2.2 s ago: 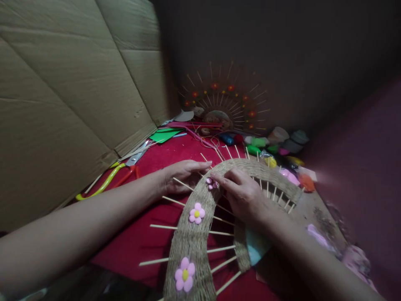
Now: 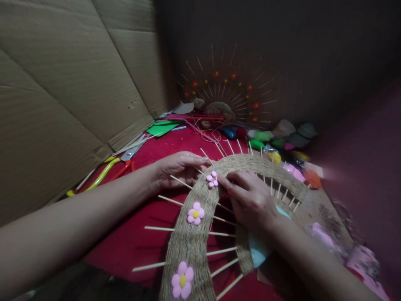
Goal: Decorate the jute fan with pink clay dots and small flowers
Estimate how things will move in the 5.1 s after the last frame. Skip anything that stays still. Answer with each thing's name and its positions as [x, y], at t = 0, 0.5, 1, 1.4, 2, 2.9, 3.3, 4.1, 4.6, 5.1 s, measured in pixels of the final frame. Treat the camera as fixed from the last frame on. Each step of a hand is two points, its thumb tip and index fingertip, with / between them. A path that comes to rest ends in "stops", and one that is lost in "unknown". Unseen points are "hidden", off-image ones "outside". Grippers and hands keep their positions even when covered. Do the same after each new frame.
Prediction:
right hand: [229, 186]/[215, 181] [231, 187]/[213, 178] [225, 187]/[209, 180] [224, 196]/[211, 188] [231, 192]/[216, 183] [228, 188]/[217, 182] [228, 185]/[213, 175] [226, 186]/[210, 179] [227, 191]/[211, 184] [232, 185]/[214, 176]

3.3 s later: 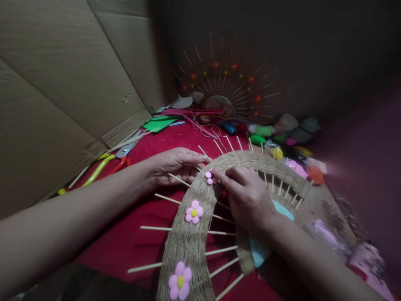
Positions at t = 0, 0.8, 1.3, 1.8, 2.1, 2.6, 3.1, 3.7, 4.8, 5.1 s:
left hand: [207, 163]/[214, 165] [210, 160]/[217, 160] [208, 159]/[216, 159] [209, 161]/[217, 160] [207, 167]/[217, 158] [206, 169]/[218, 164] stops
right hand: [228, 182]/[212, 171] [226, 183]/[210, 176] [227, 189]/[210, 181] [233, 183]/[214, 173] [228, 182]/[212, 172] [236, 185]/[219, 173] [231, 184]/[216, 176] [223, 186]/[207, 175] [213, 222]/[214, 166] [202, 231]/[207, 168]

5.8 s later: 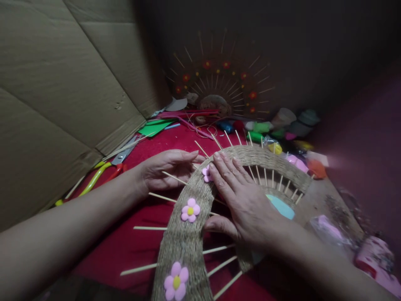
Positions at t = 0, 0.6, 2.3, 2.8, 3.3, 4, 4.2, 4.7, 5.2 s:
woven jute fan: [222, 191] [220, 189] [218, 169] stops
yellow clay in clear wrapper: [275, 148] [275, 148] [275, 148] [271, 143] [289, 147] [277, 183] [274, 185] [274, 187] [274, 195]
left hand: [200, 155]/[211, 163] [200, 157]/[212, 160] [251, 212]/[258, 200] unknown
right hand: [203, 223]/[209, 166] [200, 228]/[200, 171] [340, 165]/[329, 160] [270, 140]/[270, 137] [299, 139]/[286, 132] [294, 191]/[280, 170] [288, 195]/[278, 167] [294, 199]/[283, 169] [295, 198]/[281, 187]

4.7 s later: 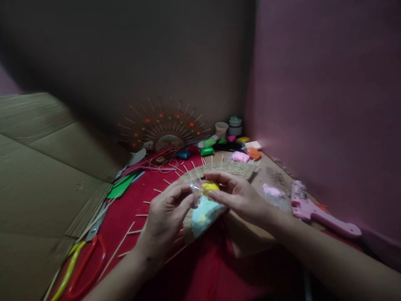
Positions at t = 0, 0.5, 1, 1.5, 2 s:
yellow clay in clear wrapper: [209, 189] [213, 194] [216, 201] [220, 202] [220, 199]
left hand: [195, 195]/[198, 193] [194, 198]/[200, 206] [202, 203]/[208, 196] [206, 208]/[208, 206] [208, 207]/[209, 206]
right hand: [209, 192]/[203, 176] [209, 191]/[209, 187] [210, 191]/[207, 193] [210, 193]/[212, 199] [209, 200]/[208, 195]

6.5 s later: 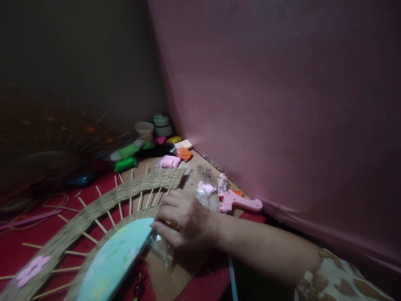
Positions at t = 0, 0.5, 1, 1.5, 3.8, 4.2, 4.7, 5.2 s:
woven jute fan: [88, 238] [88, 238] [88, 238] [88, 238] [88, 238] [88, 238] [72, 268] [69, 265]
yellow clay in clear wrapper: [160, 242] [157, 244] [155, 245] [153, 246] [151, 250] [151, 248] [186, 220] [186, 220]
small yellow clay dot: hidden hidden hidden hidden [21, 282] [11, 287] stops
right hand: [149, 229]/[158, 226] [133, 238]/[147, 233] [86, 267]/[93, 275] [103, 258]/[107, 261] [106, 254]/[109, 260] [106, 254]/[110, 260] [121, 282]/[105, 287] [115, 272]/[114, 275]

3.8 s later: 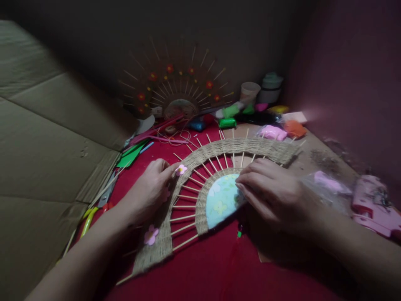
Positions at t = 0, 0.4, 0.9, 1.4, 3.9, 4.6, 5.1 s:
yellow clay in clear wrapper: [241, 198] [241, 197] [279, 195] stops
pink clay in clear plastic bag: [328, 183] [328, 183] [328, 183] [328, 183] [308, 181] [269, 178] [257, 182]
left hand: [167, 187]/[181, 170] [162, 178]/[171, 161] [165, 171]/[166, 167] [171, 171]/[170, 165] [194, 184]/[190, 181] [248, 190]/[245, 184] [230, 186]/[235, 188]
right hand: [242, 185]/[237, 189] [242, 185]/[237, 189] [237, 208]/[224, 203] [233, 199]/[227, 199] [315, 175]/[303, 172] [270, 159]/[264, 159] [260, 164]/[256, 165]

